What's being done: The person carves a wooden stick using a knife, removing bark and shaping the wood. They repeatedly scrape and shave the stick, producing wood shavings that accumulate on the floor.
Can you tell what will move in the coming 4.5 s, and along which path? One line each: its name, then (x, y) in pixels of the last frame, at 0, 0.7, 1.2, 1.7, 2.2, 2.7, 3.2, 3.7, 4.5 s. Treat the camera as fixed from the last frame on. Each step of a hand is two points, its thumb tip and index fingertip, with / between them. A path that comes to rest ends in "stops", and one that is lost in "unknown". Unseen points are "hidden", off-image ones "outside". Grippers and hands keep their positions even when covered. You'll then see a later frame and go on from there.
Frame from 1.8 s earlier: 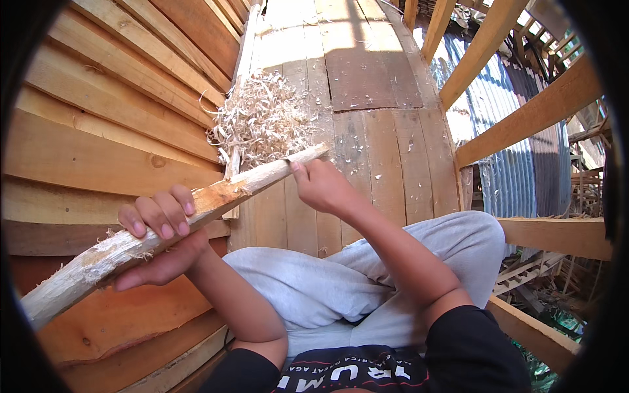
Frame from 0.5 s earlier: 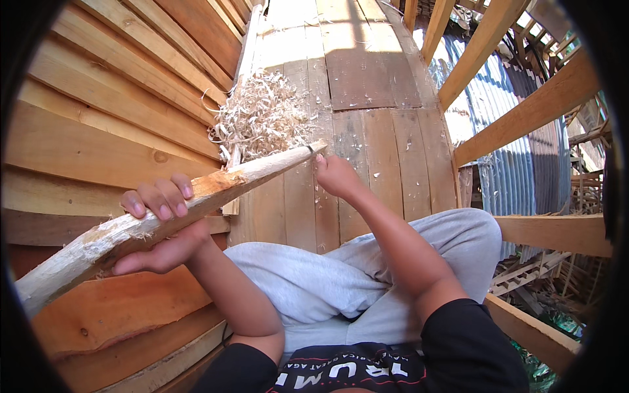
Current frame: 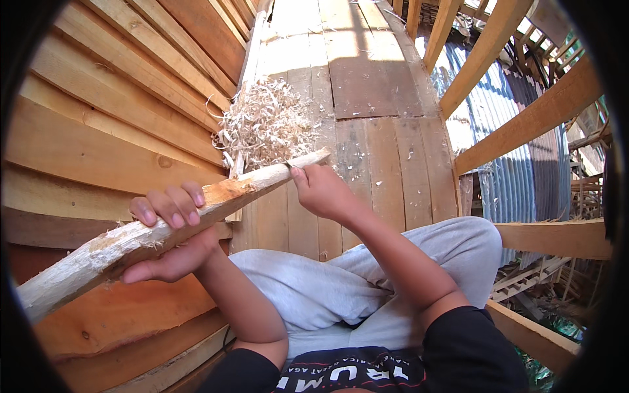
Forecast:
long carved wooden stick: (199, 206) (188, 201) (180, 184) (193, 197) (191, 190) (188, 188) (189, 186) (193, 191) (195, 189)
black-handled knife: (290, 168) (296, 166) (331, 164) (296, 171) (308, 166) (315, 165) (327, 166) (295, 171) (326, 164)
left hand: (125, 288)/(148, 220) (125, 269)/(123, 185) (122, 216)/(133, 162) (133, 216)/(149, 181) (126, 207)/(143, 177) (125, 203)/(145, 170) (127, 209)/(147, 171) (122, 223)/(142, 176) (127, 222)/(146, 174)
right hand: (297, 169)/(307, 185) (308, 172)/(318, 189) (336, 168)/(344, 182) (307, 174)/(316, 187) (317, 173)/(323, 185) (319, 170)/(327, 183) (331, 169)/(336, 182) (307, 173)/(318, 189) (330, 172)/(339, 186)

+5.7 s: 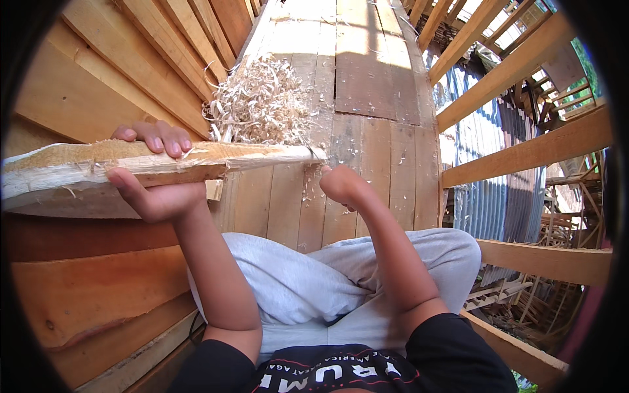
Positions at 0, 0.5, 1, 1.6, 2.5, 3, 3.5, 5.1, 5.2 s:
long carved wooden stick: (177, 163) (184, 158) (188, 155) (189, 154) (192, 143) (178, 125) (175, 126) (212, 107) (213, 106)
black-handled knife: (314, 157) (323, 153) (300, 152) (314, 153) (311, 149) (321, 151) (286, 143) (293, 142) (294, 142)
left hand: (103, 179)/(133, 131) (108, 155)/(138, 130) (105, 141)/(139, 140) (108, 134)/(148, 141) (124, 118)/(129, 124) (139, 95)/(139, 98) (164, 175)/(153, 149) (232, 368)/(209, 344) (232, 368)/(208, 344)
right hand: (324, 171)/(331, 188) (322, 159)/(325, 177) (303, 156)/(306, 177) (315, 157)/(315, 180) (312, 156)/(310, 170) (319, 163)/(322, 166) (272, 155)/(287, 149) (279, 152)/(293, 152) (279, 152)/(293, 152)

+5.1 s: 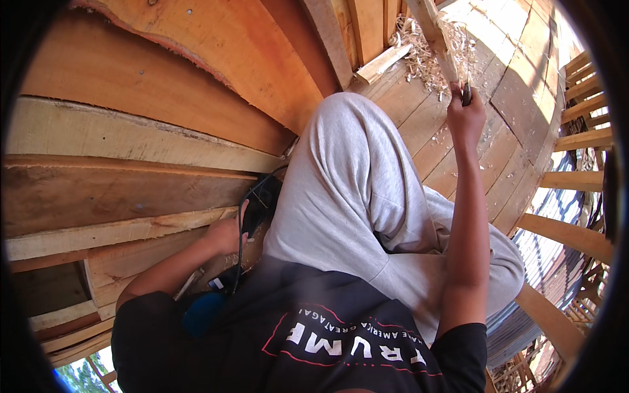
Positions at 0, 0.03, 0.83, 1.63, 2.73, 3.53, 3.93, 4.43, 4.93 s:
long carved wooden stick: (427, 18) (428, 18) (435, 16) (449, 15) (432, 25) (429, 27) (428, 29) (397, 9) outside
black-handled knife: (467, 88) (467, 89) (469, 88) (474, 86) (469, 87) (468, 88) (468, 89) (462, 82) (483, 109)
left hand: (244, 238)/(243, 199) (244, 237)/(242, 198) (248, 244)/(237, 206) (253, 252)/(236, 220) (235, 239)/(232, 218) (256, 241)/(253, 222) (247, 236)/(236, 210) (253, 237)/(233, 200) (258, 231)/(240, 193)
right hand: (455, 85)/(459, 95) (455, 85)/(459, 95) (455, 85)/(461, 93) (461, 85)/(464, 92) (455, 83)/(462, 88) (456, 85)/(462, 90) (452, 84)/(462, 90) (444, 86)/(459, 91) (467, 129)/(484, 130)

